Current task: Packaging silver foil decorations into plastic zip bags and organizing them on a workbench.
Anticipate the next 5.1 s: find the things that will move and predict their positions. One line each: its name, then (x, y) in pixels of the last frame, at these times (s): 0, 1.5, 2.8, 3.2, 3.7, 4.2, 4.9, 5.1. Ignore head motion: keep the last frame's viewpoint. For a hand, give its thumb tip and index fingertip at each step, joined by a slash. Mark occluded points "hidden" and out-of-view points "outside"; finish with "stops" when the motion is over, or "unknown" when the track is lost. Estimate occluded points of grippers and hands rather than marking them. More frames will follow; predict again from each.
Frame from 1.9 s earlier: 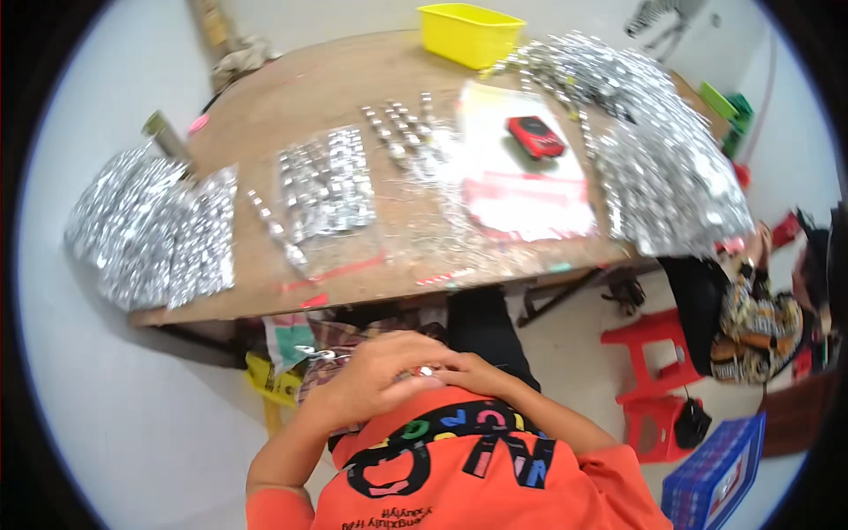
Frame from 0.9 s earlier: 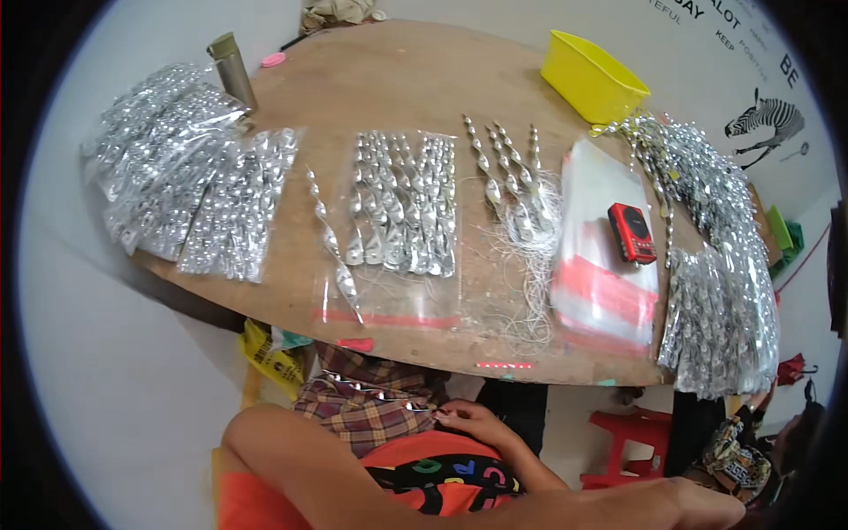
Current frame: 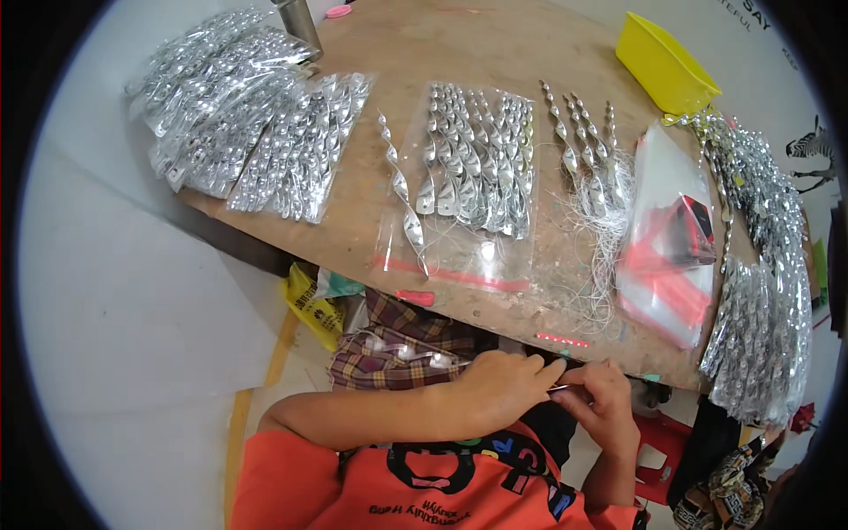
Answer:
silver spiral foil rod: (444, 362) (347, 208) (422, 153) stops
silver spiral foil rod: (612, 143) (612, 143) (610, 142) (626, 152) (453, 338) (466, 346) (468, 356) (467, 356)
left hand: (541, 398)/(555, 367) (381, 201)/(384, 178) (601, 166)/(618, 166) (641, 139)/(651, 138) (499, 302)/(503, 299) (507, 316)/(517, 310) stops
right hand: (557, 397)/(563, 384) (565, 338)/(559, 329) (583, 326)/(584, 320) (588, 321)/(589, 312) (576, 296)/(576, 289) (568, 290)/(571, 292) stops

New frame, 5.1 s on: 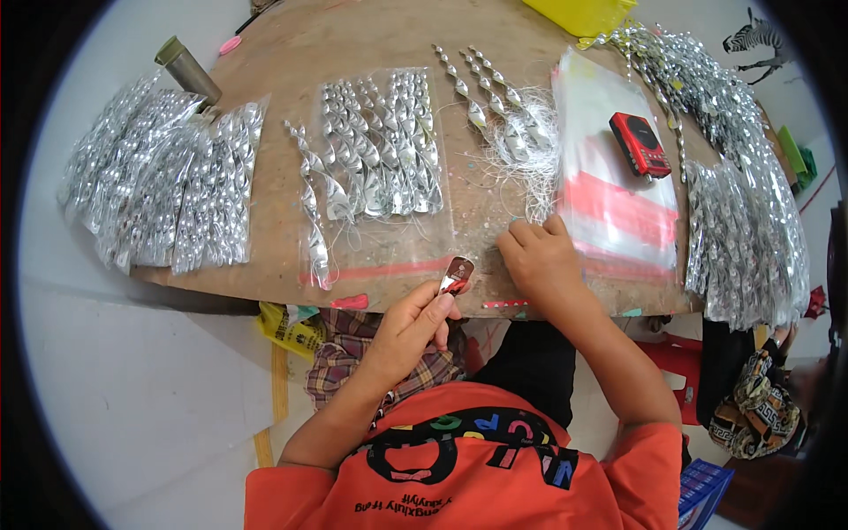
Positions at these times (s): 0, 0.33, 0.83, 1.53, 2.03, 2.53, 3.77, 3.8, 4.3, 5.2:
silver spiral foil rod: (417, 347) (425, 336) (434, 340) (422, 354) (424, 359) (426, 367) (418, 372) (418, 372) (417, 365) (378, 359)
thin white string: hidden (503, 266) (503, 300) (483, 286) (490, 290) (495, 303) (497, 322) (498, 322) (497, 306) (498, 309)
left hand: (444, 298)/(463, 288) (451, 299)/(469, 295) (445, 310)/(459, 314) (471, 327)/(480, 301) (474, 333)/(483, 314) (477, 342)/(486, 317) (492, 316)/(494, 310) (494, 315)/(494, 312) (491, 310)/(499, 300) (450, 339)/(459, 315)
right hand: (510, 247)/(512, 249) (530, 258)/(532, 261) (523, 298)/(526, 282) (504, 320)/(511, 277) (509, 323)/(504, 279) (513, 316)/(509, 284) (506, 326)/(508, 308) (506, 326)/(509, 308) (506, 314)/(502, 309) (551, 280)/(546, 279)

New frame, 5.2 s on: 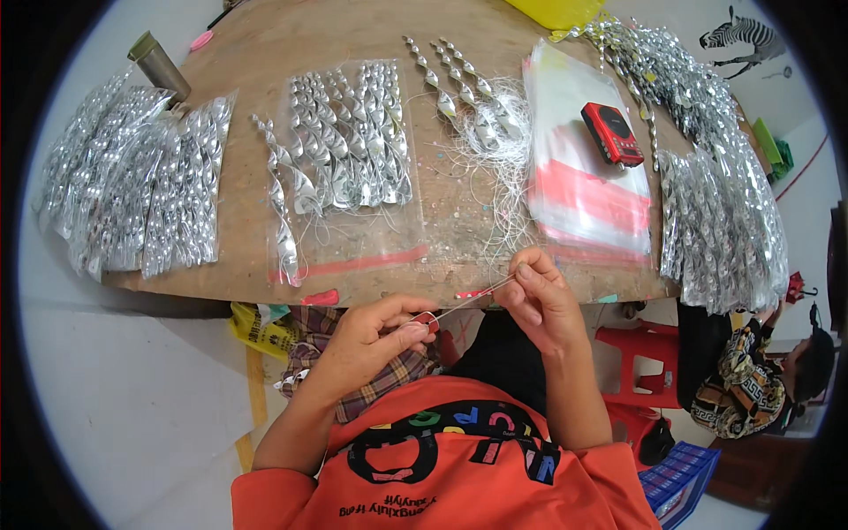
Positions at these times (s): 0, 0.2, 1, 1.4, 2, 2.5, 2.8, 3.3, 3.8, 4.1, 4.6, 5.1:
silver spiral foil rod: (351, 355) (353, 357) (369, 355) (365, 354) stops
thin white string: (472, 299) (464, 313) (480, 324) (470, 318) (474, 322) (471, 319) (468, 325) (467, 327) (465, 329) (471, 333) (470, 329) (475, 321)
left hand: (424, 331)/(431, 307) (424, 350)/(433, 327) (459, 339)/(461, 333) (458, 330)/(458, 328) (456, 327)/(464, 317) (458, 323)/(462, 320) (462, 330)/(459, 329) (460, 331)/(460, 329) (452, 326)/(458, 326) (457, 335)/(459, 334) (458, 331)/(463, 330) (458, 331)/(461, 327)
right hand: (524, 268)/(519, 267) (510, 279)/(506, 280) (503, 304)/(501, 291) (492, 326)/(489, 312) (482, 323)/(482, 319) (478, 329)/(480, 323) (476, 323)/(477, 311) (469, 317)/(471, 312) (473, 323)/(476, 318) (483, 321)/(481, 313) (479, 326)/(480, 321) (496, 320)/(497, 311)

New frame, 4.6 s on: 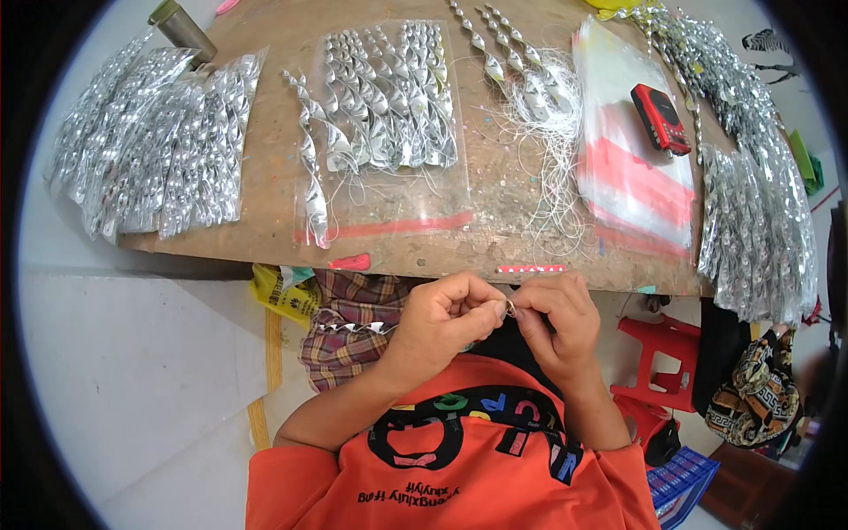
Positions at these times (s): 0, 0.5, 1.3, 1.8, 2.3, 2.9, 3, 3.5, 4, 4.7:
silver spiral foil rod: (394, 329) (392, 328) (394, 333) (397, 333) (390, 330) (293, 201) (277, 118) (316, 124) (307, 162) hidden
thin white string: (510, 307) (517, 299) (522, 302) (520, 306) (545, 303) (455, 51) hidden hidden hidden hidden
left hand: (498, 308)/(502, 307) (498, 309)/(501, 304) (500, 324)/(509, 318) (511, 315)/(521, 302) (510, 329)/(522, 313) (342, 180)/(351, 163) (329, 110)/(339, 91) (308, 130)/(329, 122) (322, 117)/(353, 91) (505, 47)/(525, 41)
right hand: (520, 305)/(522, 300) (538, 299)/(541, 290) (534, 289)/(539, 291) (533, 297)/(539, 297) (570, 297)/(574, 295) (607, 250)/(604, 237) (588, 254)/(585, 243) (576, 257)/(575, 247) (568, 256)/(567, 246) (557, 255)/(560, 248)

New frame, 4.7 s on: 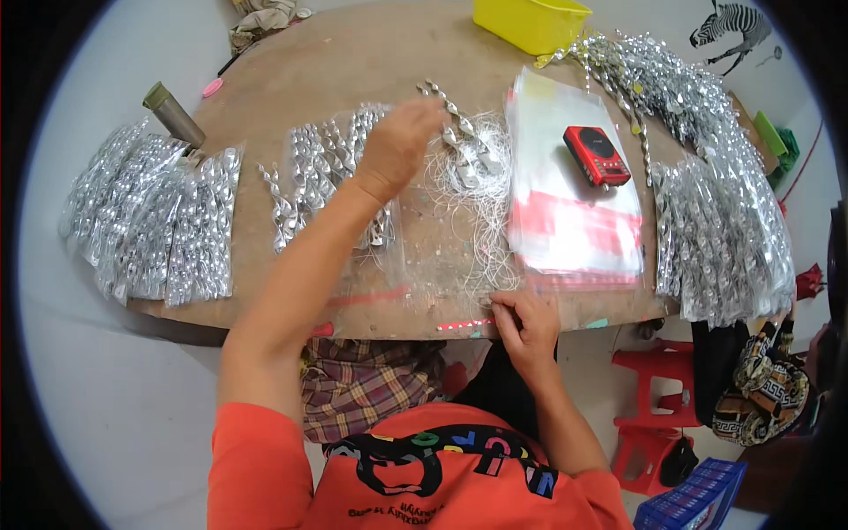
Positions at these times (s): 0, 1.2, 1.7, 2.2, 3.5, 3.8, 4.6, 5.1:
silver spiral foil rod: (415, 130) (378, 382) (384, 382) (385, 380) (388, 392) (387, 396) (387, 393) (384, 378)
thin white string: hidden hidden (463, 324) (440, 318) (454, 346) (451, 348) (451, 348) (458, 355)
left hand: (426, 131)/(442, 121) (403, 324)/(427, 323) (415, 327)/(437, 326) (429, 343)/(449, 328) (445, 366)/(455, 331) (443, 337)/(450, 336) (444, 329)/(451, 332) (453, 338)/(461, 321)
right hand: (498, 308)/(500, 301) (483, 321)/(477, 311) (496, 306)/(496, 304) (471, 338)/(479, 327) (463, 342)/(462, 326) (462, 344)/(462, 327) (461, 344)/(460, 330) (474, 323)/(471, 319)

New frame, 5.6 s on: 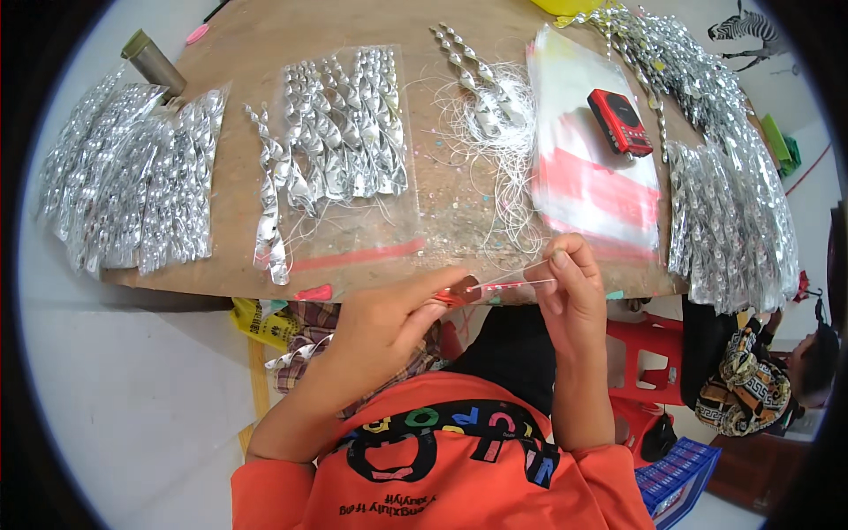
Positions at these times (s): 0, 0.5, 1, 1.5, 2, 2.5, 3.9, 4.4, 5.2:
silver spiral foil rod: (371, 326) (377, 345) (367, 354) (365, 347) (365, 349) (375, 346) (378, 348) stops
thin white string: (510, 284) (510, 314) (510, 292) (508, 299) (515, 311) (519, 308) (514, 318) (510, 314) (506, 311)
left hand: (439, 308)/(462, 268) (443, 348)/(462, 311) (500, 316)/(511, 303) (487, 308)/(498, 300) (488, 318)/(497, 321) (496, 321)/(501, 322) (493, 322)/(503, 313) (489, 314)/(498, 309) (491, 306)/(495, 310)
right hand: (559, 250)/(554, 252) (549, 257)/(543, 256) (521, 283)/(520, 279) (521, 296)/(518, 291) (546, 305)/(543, 292) (516, 316)/(506, 297) (517, 322)/(520, 314) (513, 323)/(514, 312) (512, 313)/(517, 305)

